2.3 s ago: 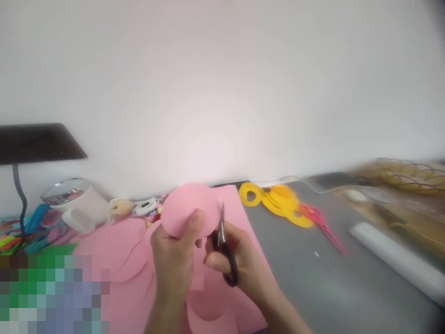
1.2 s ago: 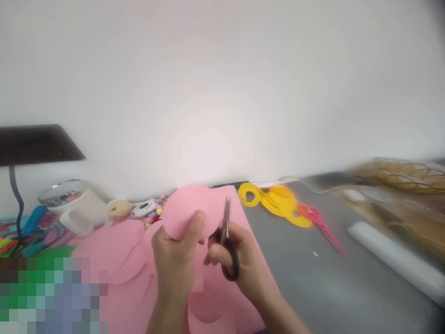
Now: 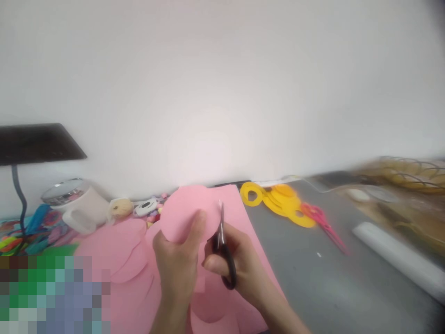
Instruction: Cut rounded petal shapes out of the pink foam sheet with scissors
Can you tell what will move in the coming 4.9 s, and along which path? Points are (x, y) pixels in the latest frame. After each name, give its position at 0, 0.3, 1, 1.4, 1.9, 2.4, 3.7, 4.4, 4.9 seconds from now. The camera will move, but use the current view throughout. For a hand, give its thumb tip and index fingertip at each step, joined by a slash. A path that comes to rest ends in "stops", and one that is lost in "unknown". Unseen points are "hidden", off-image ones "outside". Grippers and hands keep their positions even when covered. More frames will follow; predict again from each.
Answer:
black-handled scissors: (222, 245) (223, 245) (223, 244) (238, 227) (245, 223) (222, 240) stops
round pink foam petal: (190, 213) (190, 213) (190, 214) (189, 210) (203, 213) (193, 209) stops
left hand: (205, 211)/(198, 230) (205, 211)/(198, 233) (206, 213)/(199, 232) (204, 210)/(194, 234) (210, 216)/(202, 234) (204, 215)/(197, 226) (201, 212)/(191, 232) (200, 214)/(190, 231) (200, 214)/(188, 234)
right hand: (199, 267)/(212, 253) (200, 269)/(214, 254) (194, 262)/(213, 252) (227, 214)/(226, 218) (223, 217)/(229, 212) (195, 247)/(206, 245) (195, 253)/(208, 247) (197, 251)/(212, 249) (198, 252)/(212, 251)

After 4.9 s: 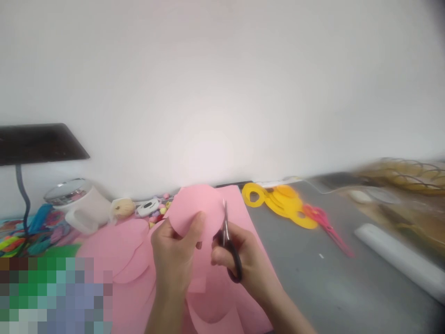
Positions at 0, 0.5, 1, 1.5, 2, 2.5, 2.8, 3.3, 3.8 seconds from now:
black-handled scissors: (227, 242) (247, 230) (232, 240) (227, 243) (228, 243) (229, 242) (229, 242) (249, 229) (251, 230)
round pink foam petal: (196, 211) (201, 210) (193, 212) (195, 212) (196, 212) (196, 213) (197, 213) (199, 213) (205, 213)
left hand: (203, 215)/(192, 235) (210, 212)/(203, 224) (208, 210)/(203, 226) (213, 214)/(201, 242) (211, 210)/(206, 233) (210, 210)/(205, 216) (209, 211)/(204, 226) (216, 217)/(209, 230) (218, 218)/(209, 239)
right hand: (202, 253)/(216, 251) (220, 230)/(228, 219) (210, 252)/(216, 243) (205, 265)/(215, 246) (205, 275)/(217, 246) (209, 268)/(223, 252) (211, 266)/(222, 251) (227, 223)/(230, 218) (226, 224)/(232, 220)

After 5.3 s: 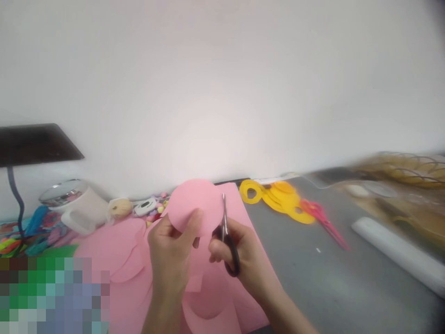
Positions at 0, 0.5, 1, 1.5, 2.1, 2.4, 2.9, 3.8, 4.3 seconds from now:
black-handled scissors: (226, 236) (252, 221) (240, 231) (246, 226) (222, 240) stops
round pink foam petal: (196, 207) (199, 207) (204, 209) (205, 212) (190, 211) stops
left hand: (201, 210)/(189, 234) (204, 211)/(194, 234) (206, 211)/(199, 229) (212, 215)/(207, 238) (205, 212)/(194, 242) (208, 222)/(198, 238) (208, 218)/(196, 239) (205, 219)/(193, 245) (203, 218)/(192, 249)
right hand: (200, 245)/(214, 246) (229, 215)/(233, 209) (215, 228)/(222, 230) (222, 222)/(228, 216) (197, 257)/(211, 251) (199, 250)/(210, 245) (199, 253)/(213, 247) (197, 259)/(218, 248) (197, 258)/(218, 249)

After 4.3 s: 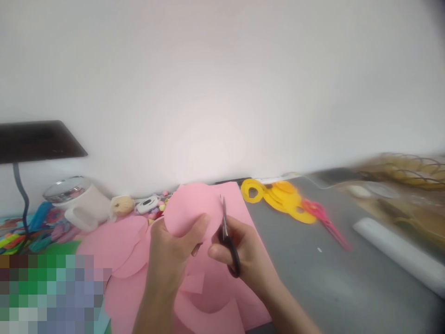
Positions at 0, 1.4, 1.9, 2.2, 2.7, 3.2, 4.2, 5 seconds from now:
left hand: (206, 215)/(195, 245) (207, 215)/(205, 234) (207, 217)/(202, 240) (205, 215)/(201, 238) (208, 216)/(202, 240) (206, 215)/(201, 243) (205, 213)/(201, 238) (203, 213)/(198, 240)
right hand: (201, 254)/(221, 245) (199, 251)/(211, 244) (199, 252)/(217, 245) (201, 253)/(218, 243) (205, 252)/(216, 245) (202, 252)/(212, 244) (199, 251)/(211, 242) (210, 239)/(216, 232)

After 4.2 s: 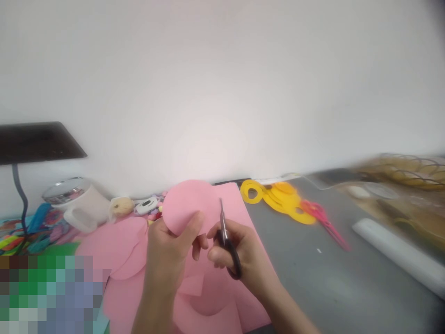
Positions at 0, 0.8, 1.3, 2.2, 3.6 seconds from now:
black-handled scissors: (225, 238) (230, 235) (249, 225) (228, 236) (234, 229)
round pink foam petal: (191, 207) (192, 207) (203, 210) (198, 205) (196, 205)
left hand: (204, 214)/(200, 239) (203, 214)/(198, 241) (208, 218)/(205, 237) (202, 214)/(197, 233) (200, 213)/(195, 231)
right hand: (198, 253)/(211, 243) (209, 240)/(215, 233) (226, 219)/(232, 213) (201, 246)/(220, 245) (215, 230)/(220, 230)

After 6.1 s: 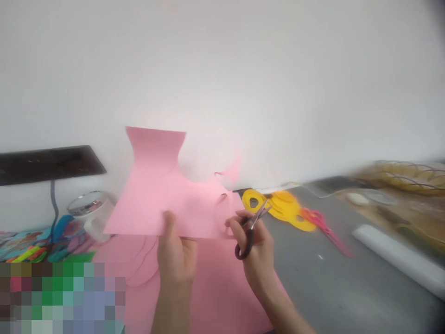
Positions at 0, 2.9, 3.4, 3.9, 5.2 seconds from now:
black-handled scissors: (250, 227) (233, 235) (236, 234) (239, 233) (239, 232)
pink foam sheet with cut-outs: (167, 197) hidden hidden (193, 238) (194, 232)
right hand: (233, 223)/(235, 221) (224, 257)/(226, 236) (221, 243)/(228, 239) (225, 243)/(234, 237) (221, 244)/(232, 236)

